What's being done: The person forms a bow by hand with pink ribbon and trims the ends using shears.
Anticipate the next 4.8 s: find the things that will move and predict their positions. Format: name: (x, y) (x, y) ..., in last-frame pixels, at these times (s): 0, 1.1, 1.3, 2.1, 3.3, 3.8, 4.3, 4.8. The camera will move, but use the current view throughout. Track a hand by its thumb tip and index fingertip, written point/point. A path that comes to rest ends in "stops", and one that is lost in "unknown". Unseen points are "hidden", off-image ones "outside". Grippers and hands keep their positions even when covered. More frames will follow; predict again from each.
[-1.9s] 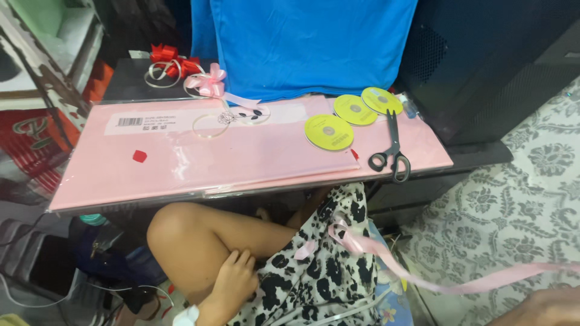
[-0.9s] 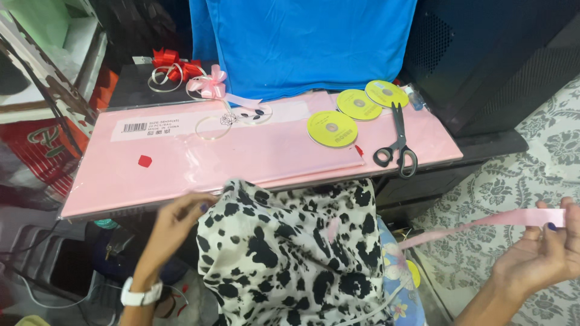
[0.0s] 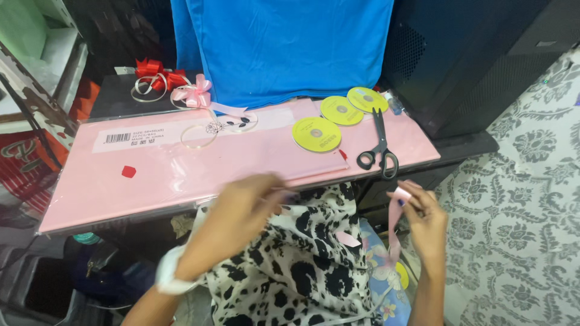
long pink satin ribbon: (395, 217) (359, 190) (361, 195) (374, 194) (368, 169) (364, 167) (368, 178) (371, 186)
left hand: (277, 198)/(286, 192) (359, 143)/(367, 129) (360, 145)/(371, 131) (373, 184)/(398, 153) (361, 167)/(373, 136) (357, 161)/(375, 151) (360, 175)/(379, 166) (358, 180)/(381, 174)
right hand: (403, 205)/(404, 182) (373, 242)/(367, 236) (381, 244)/(382, 237) (376, 206)/(387, 191) (406, 186)/(417, 181) (415, 205)/(424, 201) (386, 193)/(390, 177) (376, 195)/(380, 187)

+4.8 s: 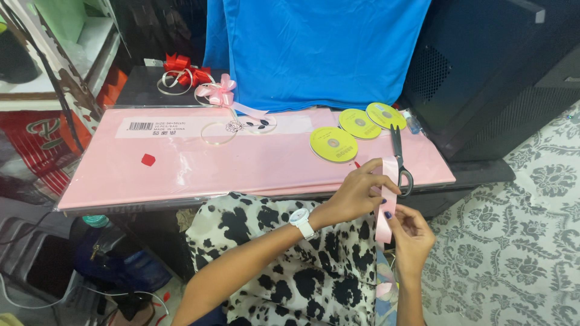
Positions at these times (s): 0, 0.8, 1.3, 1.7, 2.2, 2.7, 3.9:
long pink satin ribbon: (387, 204) (390, 205) (389, 206) (380, 188) (361, 176) (359, 166) (356, 164)
left hand: (374, 197)/(399, 193) (376, 198)/(399, 196) (373, 200)/(398, 199) (371, 188)/(390, 180) (349, 172)/(372, 165) (345, 162)/(367, 152) (345, 156)/(363, 148)
right hand: (390, 213)/(396, 206) (391, 215)/(398, 209) (389, 214)/(394, 209) (406, 207)/(399, 207) (401, 281)/(400, 281) (410, 289)/(409, 291) (405, 285)/(406, 285)

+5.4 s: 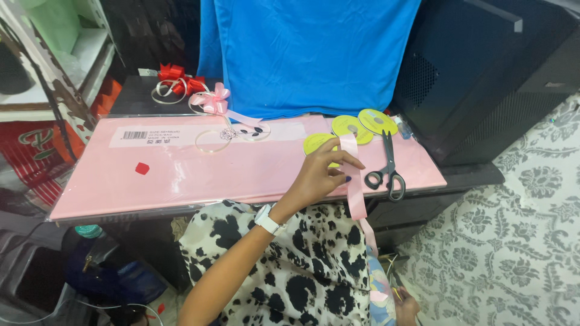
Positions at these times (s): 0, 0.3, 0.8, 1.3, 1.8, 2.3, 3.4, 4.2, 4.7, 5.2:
long pink satin ribbon: (353, 181) (352, 184) (357, 192) (370, 213) (373, 218) (378, 223) (378, 227) (372, 230) (372, 233) (379, 234)
left hand: (338, 178)/(362, 168) (342, 180)/(362, 171) (349, 186)/(367, 178) (366, 203)/(381, 198) (364, 206)/(384, 204) (376, 210)/(388, 204) (383, 215)/(386, 213) (384, 218)/(390, 215) (384, 222)/(390, 217) (384, 219)/(395, 217)
right hand: (407, 292)/(400, 288) (403, 288)/(399, 286) (421, 251)/(424, 246) (386, 222)/(388, 211) (379, 223)/(381, 218) (382, 222)/(390, 215) (390, 219)/(395, 215) (386, 224)/(390, 220) (386, 225)/(390, 221) (391, 223)/(394, 222)

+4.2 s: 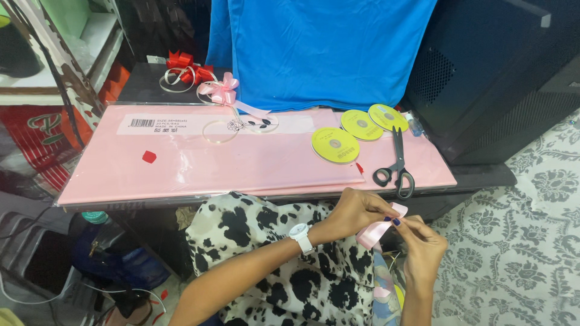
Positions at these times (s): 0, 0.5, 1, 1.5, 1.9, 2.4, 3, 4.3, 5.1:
long pink satin ribbon: (380, 227) (380, 230) (387, 231) (383, 231) (386, 232) (388, 235) (387, 235) (383, 233) (395, 237)
right hand: (395, 221)/(398, 217) (394, 223)/(399, 219) (399, 221)/(403, 220) (394, 222)/(398, 220) (396, 223)/(400, 218) (399, 225)/(403, 218) (396, 224)/(400, 224) (393, 225)/(400, 219) (402, 225)/(410, 219)

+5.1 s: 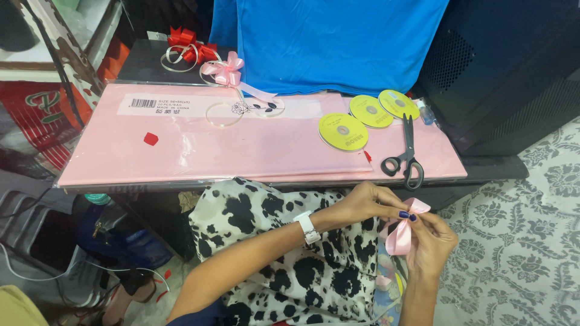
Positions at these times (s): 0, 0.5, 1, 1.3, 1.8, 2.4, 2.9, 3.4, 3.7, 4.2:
long pink satin ribbon: (402, 227) (400, 228) (399, 222) (398, 217) (401, 220) (401, 221) (401, 223) (396, 219) (393, 218) (389, 217)
left hand: (404, 215)/(411, 207) (401, 214)/(406, 210) (400, 208)/(401, 204) (399, 203)/(399, 199) (401, 209)/(402, 203) (402, 208)/(403, 197) (401, 208)/(402, 198) (399, 204)/(399, 200) (398, 202)/(398, 199) (398, 214)/(400, 209)
right hand: (410, 215)/(418, 210) (406, 215)/(420, 212) (400, 214)/(410, 209) (401, 210)/(408, 205) (407, 212)/(408, 208) (405, 207)/(406, 206) (401, 210)/(400, 211) (396, 206)/(403, 207) (394, 204)/(405, 206) (415, 210)/(416, 200)

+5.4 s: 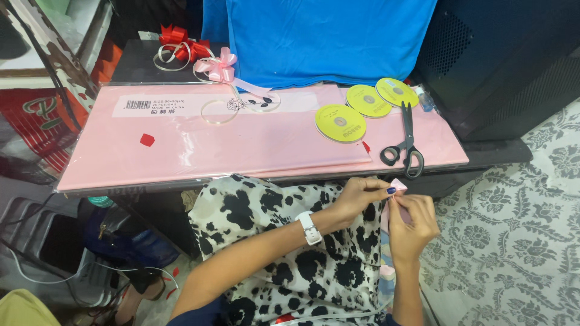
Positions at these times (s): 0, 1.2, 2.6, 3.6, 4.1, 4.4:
long pink satin ribbon: (395, 194) (377, 212) (403, 195) (411, 197) (400, 207) (400, 209)
left hand: (399, 192)/(399, 188) (394, 165)/(401, 161) (400, 186)/(403, 183) (405, 195)/(404, 192) (402, 198)/(405, 194) (398, 200)/(405, 197)
right hand: (392, 192)/(392, 198) (430, 228)/(435, 221) (420, 220)/(431, 207) (419, 209)/(432, 194) (403, 200)/(415, 190) (402, 201)/(413, 192)

